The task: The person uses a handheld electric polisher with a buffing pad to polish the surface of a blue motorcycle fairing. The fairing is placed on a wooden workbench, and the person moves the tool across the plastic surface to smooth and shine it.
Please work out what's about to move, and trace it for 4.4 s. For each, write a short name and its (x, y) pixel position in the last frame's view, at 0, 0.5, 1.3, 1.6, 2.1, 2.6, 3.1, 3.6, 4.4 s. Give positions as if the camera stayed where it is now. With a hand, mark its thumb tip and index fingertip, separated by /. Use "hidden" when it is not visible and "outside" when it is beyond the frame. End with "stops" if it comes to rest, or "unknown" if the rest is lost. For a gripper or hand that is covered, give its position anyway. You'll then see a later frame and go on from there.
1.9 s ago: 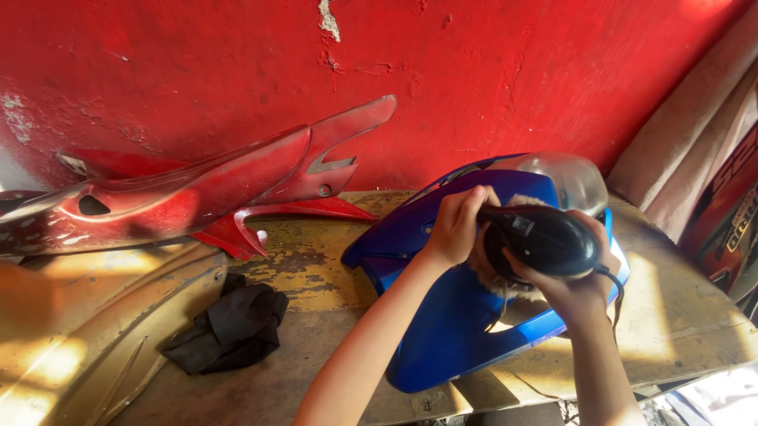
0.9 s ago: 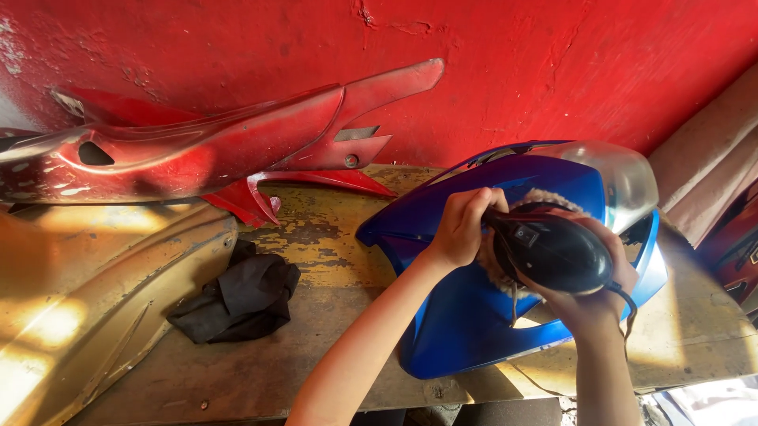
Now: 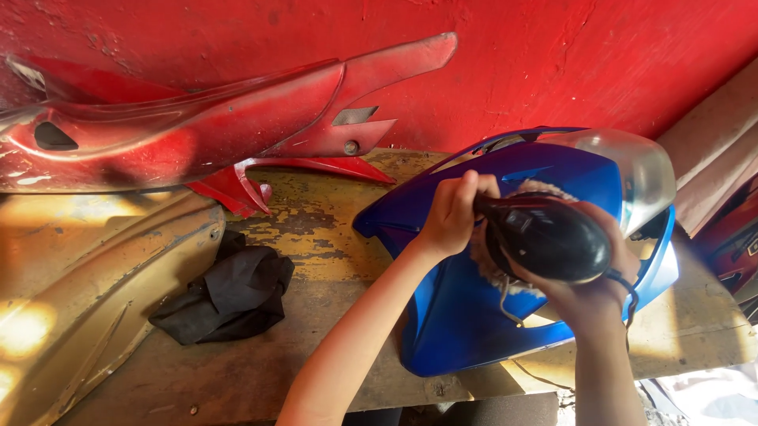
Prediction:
black electric polisher with wool pad: (540, 238) (539, 231) (486, 235) (494, 239) (525, 261) (549, 299) (562, 330) (540, 346) (525, 328)
left hand: (464, 169)/(484, 212) (458, 161)/(482, 201) (402, 184)/(433, 213) (411, 186)/(441, 218) (434, 208)/(459, 235) (460, 249)/(478, 268) (485, 277)/(500, 290) (451, 293)/(480, 306) (426, 288)/(463, 299)
right hand: (504, 261)/(562, 206) (492, 243)/(555, 190) (475, 261)/(514, 202) (481, 262)/(522, 209) (510, 280)/(555, 235) (526, 311)/(582, 280) (535, 327)/(584, 313) (534, 342)/(565, 328) (539, 338)/(563, 314)

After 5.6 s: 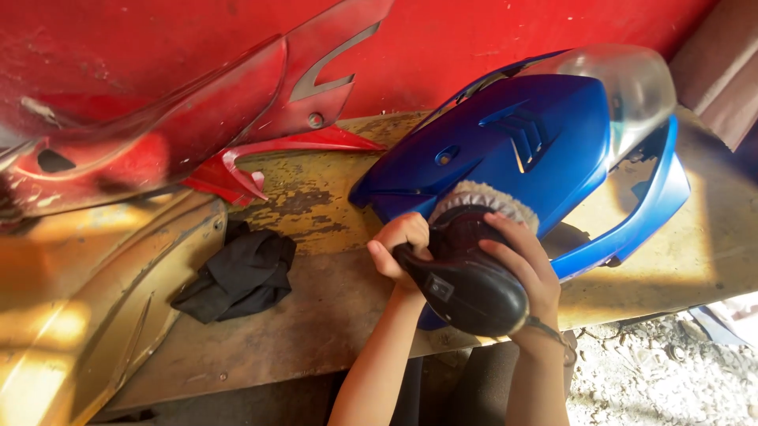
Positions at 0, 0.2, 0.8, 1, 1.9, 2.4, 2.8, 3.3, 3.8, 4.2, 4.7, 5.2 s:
black electric polisher with wool pad: (469, 270) (424, 272) (409, 300) (423, 304) (447, 341) (510, 345) (584, 355) (628, 338) (634, 343) (635, 341) (668, 353) (643, 359)
blue motorcycle fairing: (519, 174) (519, 174) (519, 174) (519, 174) (519, 174) (519, 175) (527, 170) (544, 186) (549, 168) (550, 167) (542, 165) (542, 165)
left hand: (366, 247)/(409, 253) (331, 257)/(379, 259) (325, 260)/(363, 278) (338, 269)/(372, 288) (363, 322)/(393, 335) (393, 209)/(402, 211) (447, 247)/(443, 235) (497, 288)/(478, 268) (494, 268)/(484, 249) (495, 266)/(487, 245) (664, 332)/(667, 293) (740, 382)/(681, 361)
right hand: (467, 274)/(478, 242) (427, 287)/(435, 249) (408, 305)/(414, 271) (424, 309)/(431, 280) (452, 353)/(459, 336) (522, 368)/(544, 360) (534, 357)/(603, 348) (587, 333)/(654, 330) (594, 339)/(644, 343) (599, 335)/(641, 354) (596, 331)/(672, 333) (586, 344)/(630, 345)

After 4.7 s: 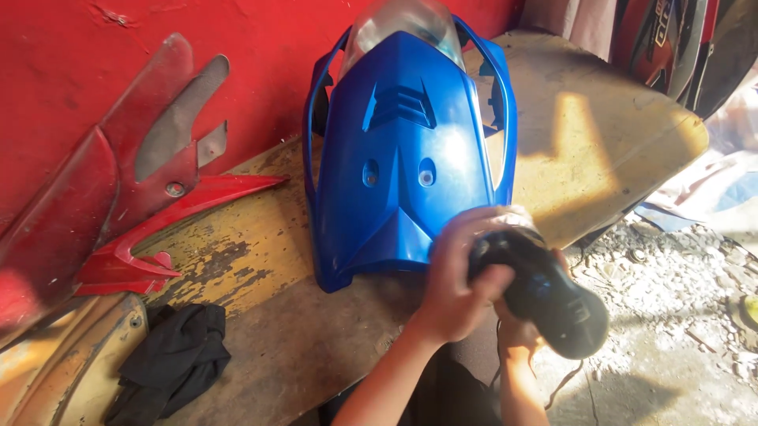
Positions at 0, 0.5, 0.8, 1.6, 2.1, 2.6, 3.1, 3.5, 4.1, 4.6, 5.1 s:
black electric polisher with wool pad: (538, 286) (537, 296) (541, 288) (533, 293) (525, 290) (519, 280) (514, 270) (497, 262) (463, 236) (430, 206) (397, 200)
left hand: (498, 277)/(495, 237) (588, 293)/(545, 290) (569, 279)/(556, 280) (562, 291)/(546, 284) (553, 291)/(541, 286) (547, 275)/(536, 274) (512, 251)/(512, 251) (485, 242)/(482, 234) (438, 208)/(431, 205) (390, 172)/(393, 175) (350, 163)/(359, 177)
right hand: (494, 285)/(557, 260) (503, 296)/(541, 281) (510, 330)/(542, 316) unknown

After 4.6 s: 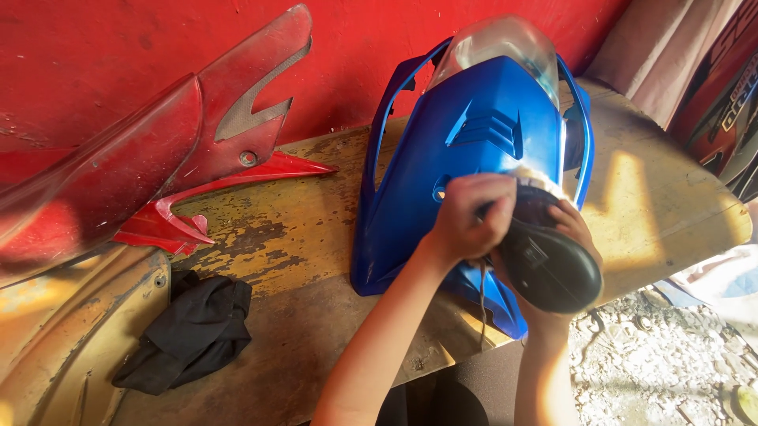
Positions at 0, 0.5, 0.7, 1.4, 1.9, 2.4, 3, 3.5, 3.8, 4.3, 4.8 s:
black electric polisher with wool pad: (538, 248) (504, 234) (513, 259) (526, 282) (540, 334) (522, 321) (417, 267) (377, 271) (358, 294) (337, 304) (359, 267)
left hand: (508, 203)/(505, 206) (467, 183)/(464, 198) (465, 203)/(460, 218) (493, 230)/(496, 234) (576, 328)/(552, 322) (491, 275)/(478, 281) (342, 226)/(372, 253) (302, 240)/(330, 260) (274, 271)/(297, 286) (253, 286)/(275, 301) (271, 246)/(295, 266)
right hand: (491, 254)/(561, 228) (467, 245)/(529, 210) (466, 270)/(517, 224) (482, 300)/(524, 248) (506, 330)/(553, 305) (478, 321)/(537, 286) (398, 299)/(412, 233) (367, 310)/(365, 244) (358, 319)/(343, 275) (345, 318)/(325, 281) (368, 297)/(356, 247)

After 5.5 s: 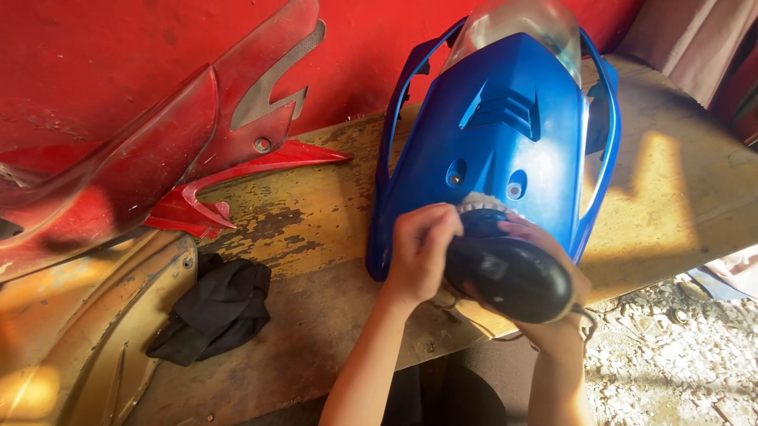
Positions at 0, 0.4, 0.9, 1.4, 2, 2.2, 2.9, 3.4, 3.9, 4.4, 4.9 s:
black electric polisher with wool pad: (503, 266) (559, 293) (584, 303) (571, 326) (604, 323) (628, 326) (614, 276) (559, 245) (524, 238) (482, 233) (434, 233)
blue motorcycle fairing: (495, 155) (495, 155) (494, 160) (494, 160) (513, 146) (518, 177) (524, 157) stops
left hand: (446, 212)/(447, 233) (553, 255)/(538, 258) (458, 289)/(437, 244) (428, 259)/(432, 255) (467, 249)/(470, 249) (478, 281)/(479, 285) (549, 237)/(517, 199) (524, 209)/(520, 214) (483, 199)/(477, 215) (433, 190)/(435, 212) (376, 188)/(387, 210)
right hand: (473, 279)/(507, 231) (511, 296)/(568, 256) (552, 306)/(612, 285) (540, 327)/(588, 303) (582, 324)/(639, 332) (604, 321)/(653, 333) (573, 282)/(669, 265) (547, 246)/(582, 235) (517, 244)/(552, 223) (480, 234)/(509, 205) (444, 229)/(450, 204)

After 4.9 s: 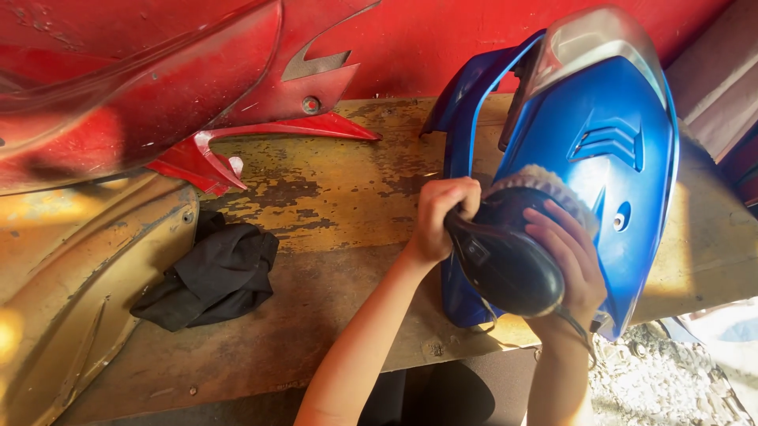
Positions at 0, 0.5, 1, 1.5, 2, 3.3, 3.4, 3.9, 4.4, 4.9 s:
black electric polisher with wool pad: (512, 248) (487, 250) (439, 245) (418, 258) (455, 302) (551, 349) (566, 346) (558, 331) (614, 330) (553, 320)
blue motorcycle fairing: (573, 175) (573, 175) (573, 175) (573, 175) (573, 175) (573, 175) (573, 175) (573, 175) (573, 175) (586, 201)
left hand: (460, 188)/(456, 212) (424, 194)/(428, 217) (371, 201)/(388, 226) (347, 221)/(371, 244) (374, 257)/(395, 282) (512, 315)/(497, 331) (527, 308)/(507, 325) (503, 289)/(501, 303) (582, 274)/(567, 281) (542, 165)/(510, 159)
right hand: (518, 245)/(539, 222) (485, 249)/(502, 223) (437, 262)/(441, 221) (427, 286)/(419, 235) (458, 314)/(455, 278) (539, 355)/(553, 341) (555, 352)/(573, 337) (550, 346)/(561, 325) (592, 343)/(617, 326) (563, 349)/(587, 340)

